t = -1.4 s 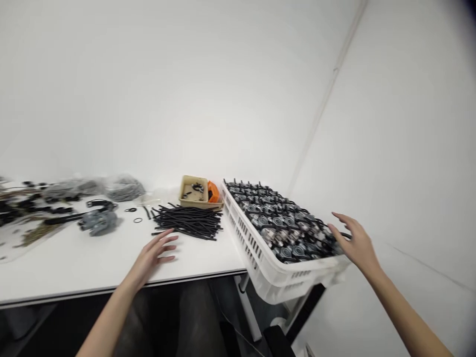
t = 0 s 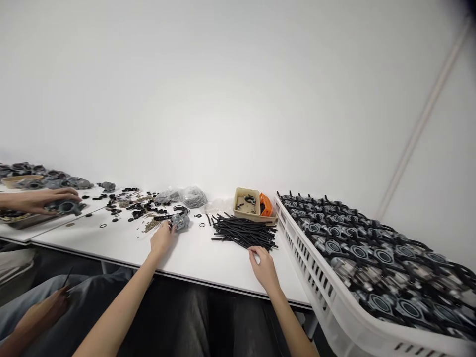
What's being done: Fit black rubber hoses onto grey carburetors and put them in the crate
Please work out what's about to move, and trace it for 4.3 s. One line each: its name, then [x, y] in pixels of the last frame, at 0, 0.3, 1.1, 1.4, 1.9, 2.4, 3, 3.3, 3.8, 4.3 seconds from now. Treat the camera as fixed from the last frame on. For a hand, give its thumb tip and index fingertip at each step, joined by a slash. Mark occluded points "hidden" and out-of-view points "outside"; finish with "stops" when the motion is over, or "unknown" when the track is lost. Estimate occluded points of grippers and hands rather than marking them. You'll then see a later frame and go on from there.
grey carburetor: [179, 222] [182, 223] [232, 259] [229, 255] [230, 249] stops
small metal elbow fitting with black cap: hidden hidden hidden hidden hidden hidden [261, 201] [242, 233] [241, 237] [240, 237]
left hand: [176, 225]/[172, 226] [180, 227]/[176, 228] [236, 249]/[234, 251] [235, 253]/[234, 244] [237, 263]/[233, 237] [236, 263]/[233, 240] [237, 261]/[233, 240] [239, 262]/[235, 237] [239, 256]/[232, 240] [239, 254]/[232, 239]
right hand: [253, 251]/[248, 251] [254, 252]/[248, 251] [254, 254]/[249, 253] [254, 247]/[249, 245] [246, 209]/[243, 210] unknown

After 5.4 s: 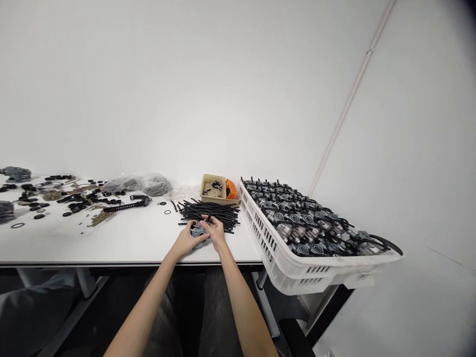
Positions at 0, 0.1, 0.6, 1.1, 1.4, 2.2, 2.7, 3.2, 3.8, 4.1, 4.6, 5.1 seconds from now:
right hand: [202, 223]/[203, 217] [202, 223]/[203, 217] [202, 223]/[203, 222] [208, 220]/[207, 224] [207, 221]/[211, 227] [204, 222]/[203, 218] [203, 222]/[202, 220] [203, 222]/[204, 223] [208, 222]/[210, 227] [207, 222]/[210, 226] [205, 222]/[210, 225] [203, 222]/[203, 216]

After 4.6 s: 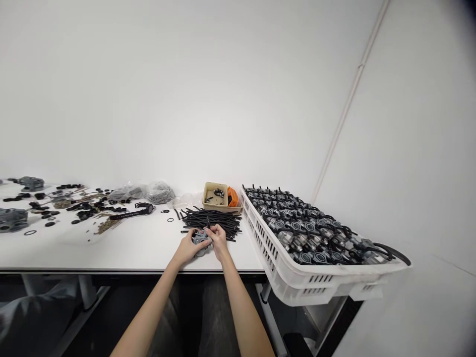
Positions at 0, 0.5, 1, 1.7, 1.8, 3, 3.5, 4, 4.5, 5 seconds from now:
right hand: [207, 229]/[212, 232] [205, 230]/[205, 223] [204, 229]/[204, 228] [209, 227]/[210, 231] [210, 227]/[210, 231] [205, 230]/[205, 224] [204, 231]/[205, 231] [205, 231]/[206, 231] [207, 230]/[212, 232] [205, 231]/[209, 229]

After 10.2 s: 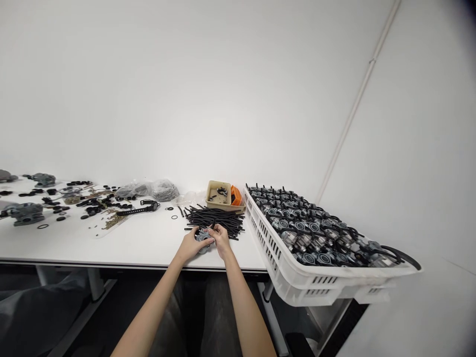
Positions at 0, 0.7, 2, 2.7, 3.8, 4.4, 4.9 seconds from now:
grey carburetor: [202, 236] [202, 238] [176, 232] [179, 232] [195, 233] stops
small metal elbow fitting with black cap: [211, 227] [211, 226] [164, 220] [165, 219] hidden hidden hidden
black rubber hose: hidden hidden hidden hidden [244, 230] [239, 231] [231, 233]
left hand: [211, 239]/[203, 229] [209, 237]/[203, 230] [164, 224]/[179, 223] [170, 222]/[178, 222] [197, 228]/[190, 223] [201, 230]/[192, 227] [196, 229]/[189, 228]
right hand: [208, 229]/[211, 230] [214, 226]/[212, 224] [220, 235]/[217, 230] [218, 231]/[216, 228] [228, 224]/[229, 223] [212, 227]/[211, 230] [204, 233]/[205, 235]

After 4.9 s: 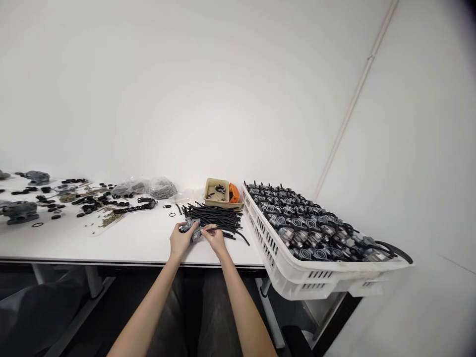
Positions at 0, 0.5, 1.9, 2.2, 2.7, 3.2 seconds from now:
black rubber hose: [229, 230] [229, 230] [216, 230] [212, 228] [205, 228] [202, 226]
left hand: [194, 226]/[187, 225] [196, 224]/[187, 224] [195, 223]/[191, 224] [198, 225]/[194, 225] [195, 223]/[194, 227] [183, 222]/[194, 225]
right hand: [202, 230]/[203, 232] [202, 231]/[204, 233] [204, 230]/[213, 229] [202, 232]/[211, 224] [199, 236]/[204, 225] [197, 245]/[201, 222]

